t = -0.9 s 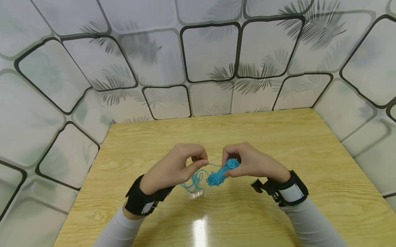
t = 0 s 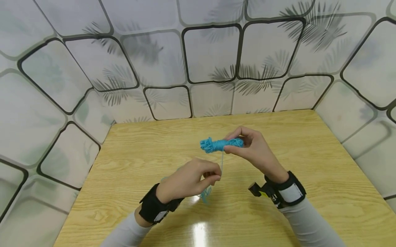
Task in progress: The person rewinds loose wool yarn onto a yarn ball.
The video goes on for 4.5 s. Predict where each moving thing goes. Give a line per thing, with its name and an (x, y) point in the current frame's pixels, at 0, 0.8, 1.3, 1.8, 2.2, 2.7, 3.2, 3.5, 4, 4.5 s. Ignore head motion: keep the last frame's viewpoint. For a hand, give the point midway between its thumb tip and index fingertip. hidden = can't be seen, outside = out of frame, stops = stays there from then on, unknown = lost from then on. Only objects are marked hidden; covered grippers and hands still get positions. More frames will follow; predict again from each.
blue yarn bundle with loose strand: (222, 145) (217, 187) (220, 175) (222, 165) (223, 159) (222, 144) (216, 183) (223, 185) (224, 152) (223, 140)
left hand: (220, 181) (213, 166) (211, 166) (214, 172) (214, 172) (217, 174) (210, 162) (206, 162) (211, 172) (220, 180)
right hand: (226, 145) (221, 180) (220, 174) (222, 164) (223, 158) (225, 144) (219, 176) (221, 181) (224, 152) (227, 140)

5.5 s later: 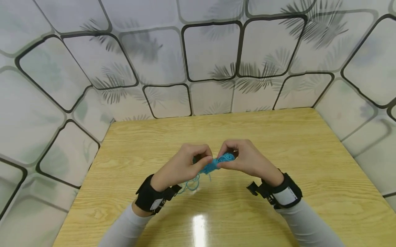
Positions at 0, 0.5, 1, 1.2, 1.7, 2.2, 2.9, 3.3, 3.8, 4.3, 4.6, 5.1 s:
blue yarn bundle with loose strand: (218, 163) (219, 138) (213, 154) (213, 166) (221, 143) (222, 133) (213, 172) (217, 158) (222, 135) (228, 127) (220, 144) (217, 170)
left hand: (212, 162) (215, 163) (210, 151) (209, 151) (214, 159) (222, 163) (208, 159) (208, 159) (213, 160) (217, 163) (214, 155) (207, 149)
right hand: (217, 162) (223, 137) unknown

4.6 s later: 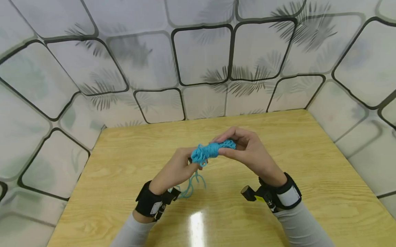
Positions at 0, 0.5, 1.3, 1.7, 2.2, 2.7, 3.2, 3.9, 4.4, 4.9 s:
blue yarn bundle with loose strand: (213, 150) (210, 177) (219, 141) (227, 127) (218, 156) (215, 181) (218, 166) (220, 148) (218, 141) (214, 151)
left hand: (207, 162) (200, 156) (206, 165) (209, 169) (209, 166) (202, 157) (200, 157) (209, 169) (212, 171) (215, 171)
right hand: (219, 147) (211, 173) (222, 140) (231, 128) (225, 153) (215, 178) (216, 166) (219, 148) (223, 143) (223, 153)

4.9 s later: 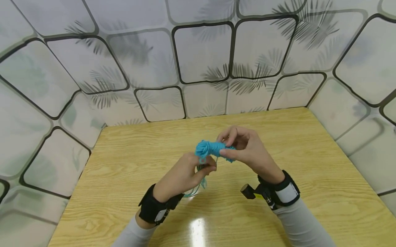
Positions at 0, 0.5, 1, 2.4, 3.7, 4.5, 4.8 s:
blue yarn bundle with loose strand: (215, 149) (212, 180) (216, 173) (216, 145) (217, 149) (218, 138) (218, 140)
left hand: (216, 170) (210, 166) (208, 164) (213, 169) (203, 157) (217, 168) (215, 169)
right hand: (224, 151) (216, 175) (217, 171) (225, 145) (213, 150) (224, 137) (224, 140)

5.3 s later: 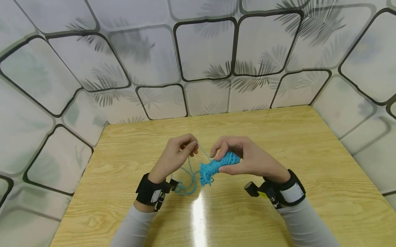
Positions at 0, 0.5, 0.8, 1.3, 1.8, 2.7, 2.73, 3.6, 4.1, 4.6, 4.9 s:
blue yarn bundle with loose strand: (219, 165) (219, 145) (219, 142) (219, 139) (218, 177) (222, 144) (222, 143) (215, 152) (216, 170) (218, 153) (218, 143)
left hand: (198, 147) (201, 153) (207, 160) (209, 170) (202, 154) (209, 171) (209, 171) (205, 165) (201, 152) (206, 160) (210, 167)
right hand: (219, 164) (215, 146) (216, 143) (223, 140) (217, 177) (221, 145) (221, 144) (216, 151) (213, 170) (211, 152) (214, 143)

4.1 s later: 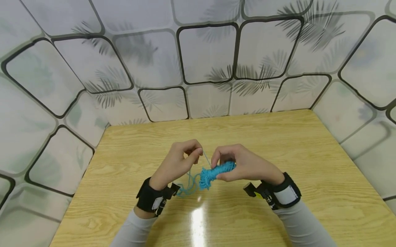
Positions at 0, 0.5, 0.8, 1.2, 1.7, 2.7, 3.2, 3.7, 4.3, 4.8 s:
blue yarn bundle with loose strand: (217, 172) (219, 155) (219, 146) (219, 137) (216, 152) (217, 165) (221, 149) (222, 139) (216, 157) (218, 172)
left hand: (203, 154) (208, 162) (211, 169) (214, 176) (210, 171) (210, 166) (212, 172) (215, 182) (209, 174) (209, 166)
right hand: (214, 172) (213, 154) (216, 145) (220, 136) (218, 150) (213, 166) (216, 149) (220, 136) (218, 153) (215, 172)

